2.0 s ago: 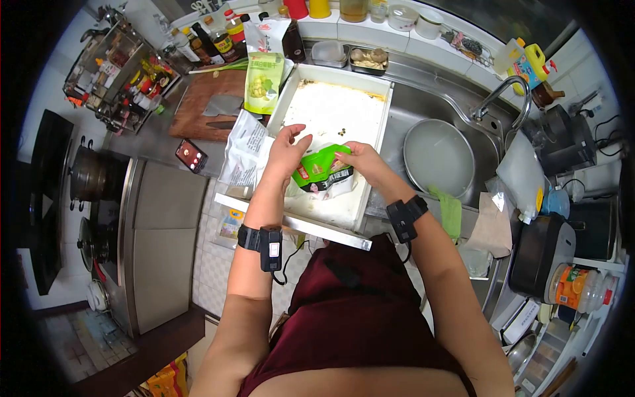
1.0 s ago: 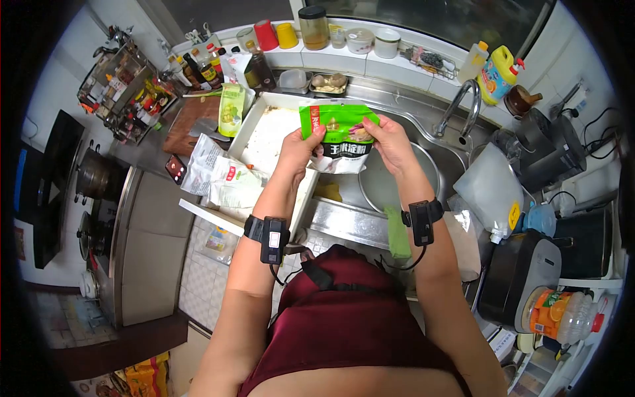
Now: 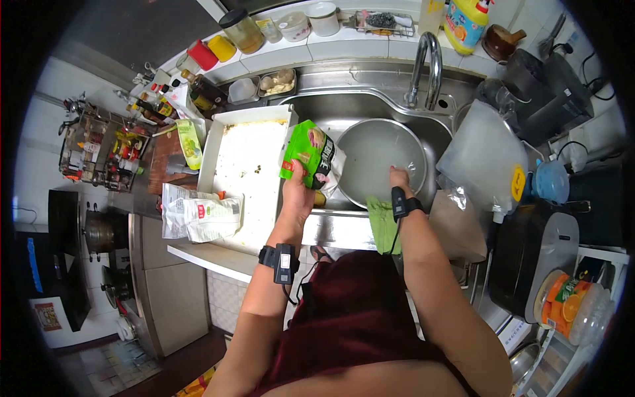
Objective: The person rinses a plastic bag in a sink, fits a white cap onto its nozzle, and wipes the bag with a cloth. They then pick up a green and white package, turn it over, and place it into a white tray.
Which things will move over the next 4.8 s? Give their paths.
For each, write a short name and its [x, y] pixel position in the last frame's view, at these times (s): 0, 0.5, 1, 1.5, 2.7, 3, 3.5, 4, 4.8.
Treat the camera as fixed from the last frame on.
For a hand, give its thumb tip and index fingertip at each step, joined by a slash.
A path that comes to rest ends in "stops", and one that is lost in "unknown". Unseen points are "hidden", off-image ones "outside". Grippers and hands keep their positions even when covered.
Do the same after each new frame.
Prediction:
bright green and black starch pouch: [313, 156] [318, 154] [322, 164] [319, 161] [321, 155] [330, 166] [331, 174] [334, 164] [334, 166]
left hand: [294, 159]/[310, 151] [312, 163]/[326, 153] [308, 169]/[324, 162] [309, 166]/[324, 158] [285, 149]/[306, 154] [296, 147]/[313, 148] [320, 166]/[330, 159] [322, 159]/[333, 151] [315, 158]/[329, 149]
right hand: [388, 164]/[391, 167] [333, 142]/[337, 136] [358, 159]/[369, 153] [338, 169]/[335, 162] [334, 163]/[338, 157] [342, 182]/[343, 178] [352, 195]/[348, 172] [360, 153]/[352, 152] [362, 149]/[346, 156]

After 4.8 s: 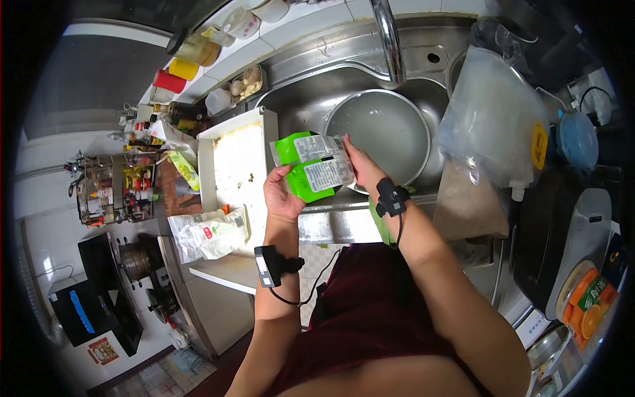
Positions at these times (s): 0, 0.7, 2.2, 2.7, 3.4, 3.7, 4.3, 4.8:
bright green and black starch pouch: [314, 166] [317, 166] [310, 163] [319, 155] [305, 155] [301, 143] [301, 143] [311, 140]
left hand: [284, 170]/[298, 154] [290, 171]/[302, 156] [289, 160]/[298, 145] [302, 161]/[284, 139] [288, 155]/[305, 148] [297, 154]/[310, 147] [277, 155]/[298, 136] [283, 151]/[308, 134]
right hand: [346, 135]/[330, 147] [344, 139]/[351, 152] [358, 161]/[346, 135] [341, 170]/[337, 164] [372, 138]/[367, 141] [310, 158]/[308, 142] [343, 131]/[326, 135] [349, 135]/[334, 138]

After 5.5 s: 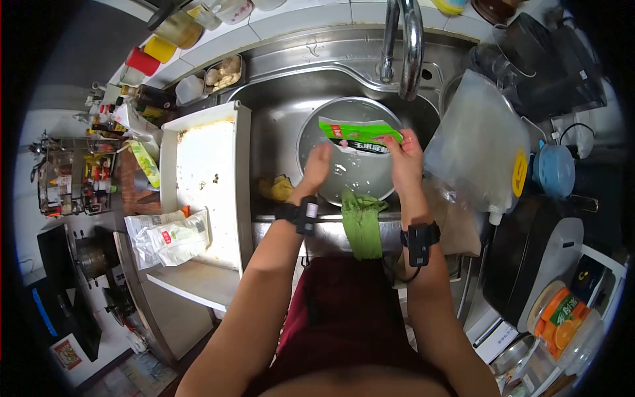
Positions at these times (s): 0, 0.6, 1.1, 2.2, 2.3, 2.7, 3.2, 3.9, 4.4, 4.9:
bright green and black starch pouch: [361, 137] [355, 138] [305, 150] [165, 177] [152, 175] [109, 181] [130, 170] [132, 164] [132, 168] [135, 171]
left hand: [329, 146]/[327, 144] [344, 163]/[334, 151] [286, 187]/[278, 167] [155, 208]/[147, 195] [147, 211]/[142, 197] [102, 207]/[109, 195] [127, 183]/[137, 177] [131, 176]/[139, 170] [131, 178]/[139, 173] [120, 224]/[125, 213]
right hand: [385, 136]/[389, 132] [378, 137]/[382, 133] [333, 142]/[333, 135] [162, 167]/[165, 167] [148, 169]/[150, 167] [115, 169]/[118, 167] [129, 168]/[136, 165] [130, 161]/[137, 155] [136, 161]/[145, 145] [160, 237]/[160, 230]

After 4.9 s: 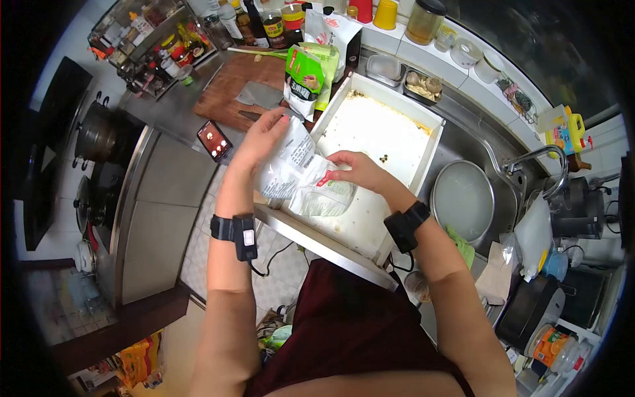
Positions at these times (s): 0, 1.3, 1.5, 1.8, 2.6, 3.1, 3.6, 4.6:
white starch pouch with green label and red logo: [323, 193] [433, 168] [446, 174] [458, 175] [458, 145] [473, 152] [490, 140] [507, 201]
left hand: [289, 117]/[287, 111] [437, 173]/[438, 159] [446, 174]/[448, 162] [460, 171]/[454, 158] [481, 181]/[461, 185] [431, 169]/[393, 143] [478, 206]/[478, 202] [527, 197]/[518, 189]
right hand: [330, 172]/[327, 165] [471, 155]/[457, 144] [481, 160]/[471, 150] [490, 166]/[480, 160] [438, 200]/[455, 168] [501, 164]/[484, 153] [530, 161]/[510, 141] [535, 198]/[523, 187]

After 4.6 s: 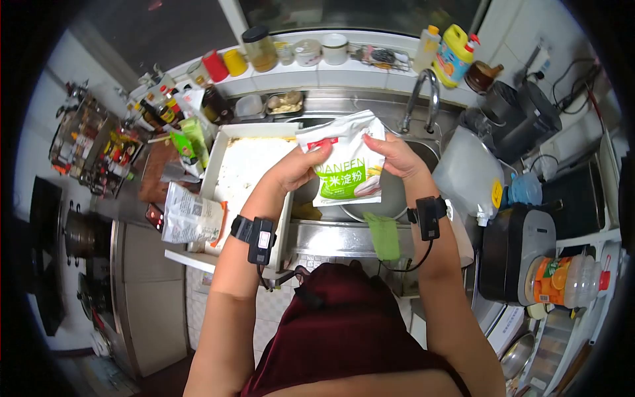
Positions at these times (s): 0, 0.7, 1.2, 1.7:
white starch pouch with green label and red logo: [344, 159] [362, 148] [374, 157] [381, 154]
left hand: [330, 142]/[340, 140] [345, 143]/[351, 143] [368, 149]/[375, 150] [373, 148]/[379, 147]
right hand: [365, 136]/[352, 135] [410, 120]/[411, 117] [400, 162]/[391, 164] [404, 171]/[391, 174]

